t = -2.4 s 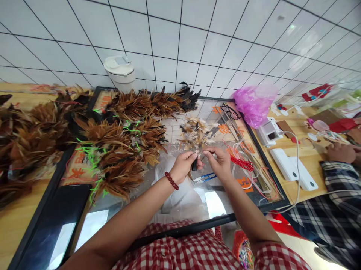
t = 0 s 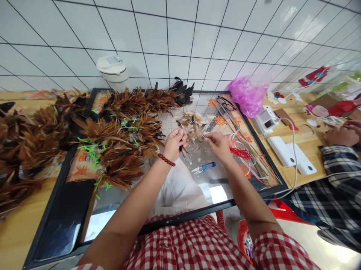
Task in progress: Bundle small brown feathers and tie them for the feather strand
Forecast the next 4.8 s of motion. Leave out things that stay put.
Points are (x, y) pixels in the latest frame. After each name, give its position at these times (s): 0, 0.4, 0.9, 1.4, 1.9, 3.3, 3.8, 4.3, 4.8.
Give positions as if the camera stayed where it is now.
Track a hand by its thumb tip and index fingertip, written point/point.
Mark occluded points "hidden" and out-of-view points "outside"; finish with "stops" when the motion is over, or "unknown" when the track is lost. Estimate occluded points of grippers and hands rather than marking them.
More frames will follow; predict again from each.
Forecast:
small bundle of brown feathers: (182, 143) (179, 142) (175, 138) (176, 136) (175, 137) (179, 139) stops
left hand: (185, 129)/(184, 135) (181, 129)/(181, 135) (177, 126)/(177, 132) (177, 127)/(177, 132) (178, 127)/(177, 132) (182, 128)/(182, 133) (186, 131)/(187, 136) (187, 132)/(186, 139) (185, 129)/(185, 136)
right hand: (206, 139)/(203, 138) (197, 133)/(195, 132) (193, 131)/(194, 133) (203, 124)/(200, 123) (200, 120)/(201, 123) (181, 132)/(182, 130) (186, 128)/(186, 131) (185, 130)/(183, 130) (188, 124)/(185, 124)

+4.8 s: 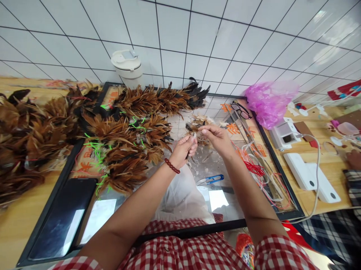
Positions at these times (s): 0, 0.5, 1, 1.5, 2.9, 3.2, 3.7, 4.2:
small bundle of brown feathers: (191, 146) (190, 145) (189, 146) (196, 149) (194, 150) (194, 147) (196, 153) (196, 154)
left hand: (197, 136)/(196, 143) (195, 135)/(196, 140) (194, 135)/(195, 139) (203, 142)/(203, 145) (200, 140)/(201, 143) (199, 139)/(199, 145) (198, 137)/(204, 147) (203, 143)/(200, 150)
right hand: (201, 131)/(197, 130) (202, 136)/(195, 131) (215, 150)/(211, 153) (206, 140)/(201, 141) (202, 141)/(201, 143) (201, 139)/(199, 133) (203, 141)/(203, 143) (199, 139)/(200, 142)

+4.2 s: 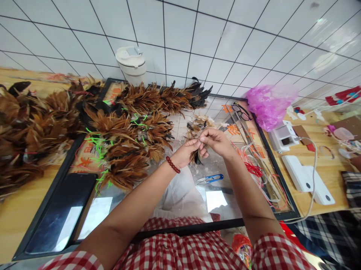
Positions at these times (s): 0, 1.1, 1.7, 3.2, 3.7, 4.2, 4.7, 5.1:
small bundle of brown feathers: (197, 152) (191, 145) (191, 143) (195, 149) (194, 148) (197, 145) stops
left hand: (205, 142)/(201, 149) (194, 134)/(192, 142) (193, 133)/(194, 137) (201, 137)/(199, 145) (198, 136)/(197, 142) (202, 139)/(199, 146) (200, 137)/(199, 144) (204, 140)/(201, 145)
right hand: (202, 138)/(202, 141) (210, 139)/(207, 141) (197, 137)/(199, 143) (211, 146)/(209, 146) (215, 153)/(213, 154) (209, 142)/(201, 144) (205, 150)/(203, 145) (205, 140)/(203, 136)

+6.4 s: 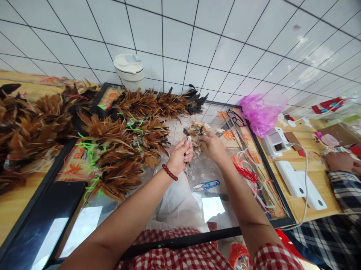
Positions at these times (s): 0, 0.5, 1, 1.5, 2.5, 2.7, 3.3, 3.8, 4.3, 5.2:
small bundle of brown feathers: (187, 150) (189, 153) (189, 152) (193, 154) (188, 152) (188, 152) (188, 151) (191, 155) (193, 155) (190, 152)
left hand: (192, 140)/(190, 147) (193, 140)/(191, 146) (192, 141)/(190, 147) (200, 146)/(199, 151) (193, 142)/(192, 147) (192, 141)/(192, 147) (190, 141)/(188, 144) (195, 142)/(194, 146) (199, 145)/(197, 152) (194, 140)/(192, 147)
right hand: (203, 141)/(199, 138) (198, 149)/(194, 149) (197, 144)/(194, 143) (198, 146)/(199, 149) (200, 140)/(200, 139) (204, 138)/(204, 140) (196, 141)/(197, 140) (196, 144)/(197, 147) (199, 142)/(197, 141) (214, 141)/(207, 141)

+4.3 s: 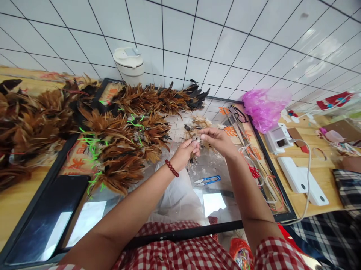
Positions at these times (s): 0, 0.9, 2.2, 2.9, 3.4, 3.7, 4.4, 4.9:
small bundle of brown feathers: (194, 150) (191, 147) (188, 145) (187, 144) (191, 145) (193, 148) (197, 153) (190, 146)
left hand: (200, 140)/(198, 148) (194, 136)/(193, 143) (190, 134)/(190, 140) (190, 133)/(190, 139) (195, 136)/(194, 138) (196, 137)/(194, 142) (199, 140)/(201, 147) (189, 133)/(189, 140)
right hand: (199, 137)/(198, 136) (215, 137)/(208, 137) (209, 133)/(208, 132) (201, 141)/(202, 135) (192, 140)/(202, 135) (196, 156)/(200, 148) (199, 140)/(200, 143) (200, 136)/(201, 137)

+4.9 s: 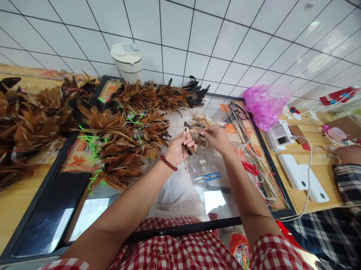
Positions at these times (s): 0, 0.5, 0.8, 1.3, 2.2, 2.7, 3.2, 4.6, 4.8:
left hand: (188, 130)/(188, 137) (189, 129)/(187, 137) (194, 133)/(194, 137) (194, 134)/(195, 141) (196, 135)/(195, 142) (194, 133)/(193, 141) (190, 130)/(189, 138) (196, 135)/(195, 142) (197, 135)/(195, 143)
right hand: (200, 133)/(201, 134) (209, 131)/(202, 131) (204, 136)/(198, 134) (201, 135)/(199, 133) (206, 132)/(203, 133) (209, 143)/(208, 141) unknown

